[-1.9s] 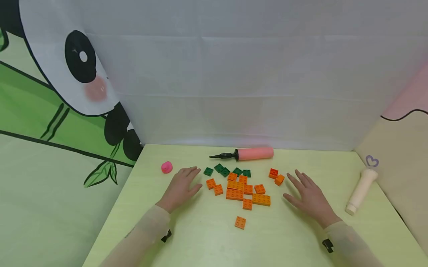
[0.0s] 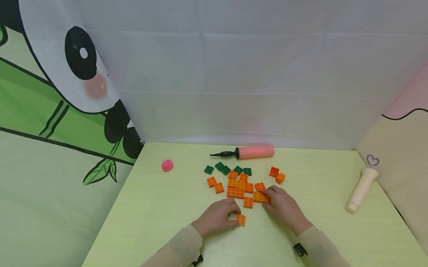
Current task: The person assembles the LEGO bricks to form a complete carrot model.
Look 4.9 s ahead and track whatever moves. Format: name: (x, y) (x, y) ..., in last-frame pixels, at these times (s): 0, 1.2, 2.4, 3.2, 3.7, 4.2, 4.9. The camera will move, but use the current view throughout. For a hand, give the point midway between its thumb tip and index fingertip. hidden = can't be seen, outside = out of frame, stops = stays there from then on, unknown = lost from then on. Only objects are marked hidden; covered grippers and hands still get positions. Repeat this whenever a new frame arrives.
small orange square brick: (241, 220) (235, 212) hidden hidden hidden hidden hidden
long light-orange brick: (262, 197) (254, 203) (237, 210) stops
left hand: (234, 218) (228, 212) stops
right hand: (255, 198) (248, 205) (232, 210) (230, 210) stops

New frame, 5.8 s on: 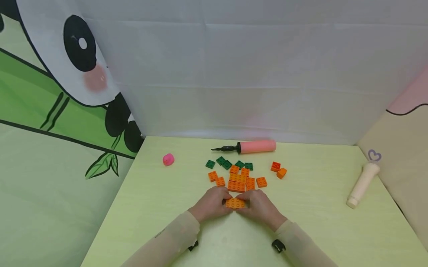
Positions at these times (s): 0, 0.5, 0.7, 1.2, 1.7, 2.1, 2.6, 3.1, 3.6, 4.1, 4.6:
right hand: (230, 203) (229, 204) (229, 203) (230, 202) (230, 204) (231, 205) (232, 205) (231, 206) (232, 190) stops

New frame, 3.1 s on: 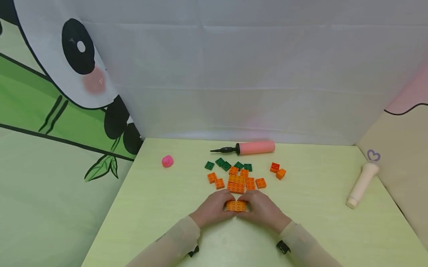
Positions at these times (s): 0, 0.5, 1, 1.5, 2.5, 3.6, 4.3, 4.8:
long dark-orange brick: (235, 188) (235, 188) (235, 189) (236, 190) (244, 202) (241, 206) stops
right hand: (230, 207) (231, 191) (229, 189) (229, 190) (235, 202) (229, 208) stops

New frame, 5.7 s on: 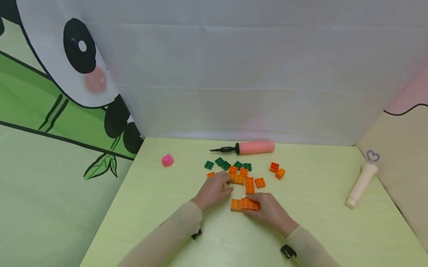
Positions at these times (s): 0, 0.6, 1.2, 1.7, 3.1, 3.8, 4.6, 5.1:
long light-orange brick: (237, 179) (237, 180) (236, 181) (231, 189) (231, 201) stops
left hand: (227, 186) (232, 178) (232, 180) (228, 188) (229, 200) stops

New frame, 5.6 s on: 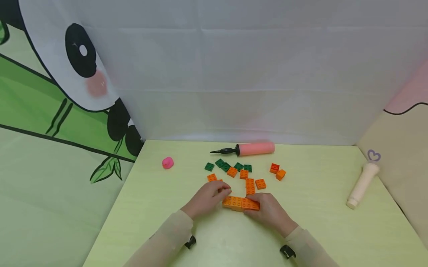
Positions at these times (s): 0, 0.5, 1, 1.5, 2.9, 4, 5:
small orange square brick: hidden (219, 183) (219, 184) (220, 184) (227, 198) stops
left hand: (226, 191) (216, 182) (216, 183) (218, 185) (227, 198) stops

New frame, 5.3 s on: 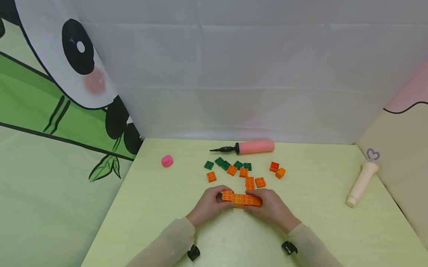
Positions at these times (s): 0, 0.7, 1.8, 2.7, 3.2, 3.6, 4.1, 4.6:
small orange square brick: (280, 173) (280, 173) (281, 174) (264, 184) (260, 191) stops
right hand: (239, 200) (270, 171) (272, 174) (256, 184) (251, 191) (251, 193) (249, 191) (251, 189)

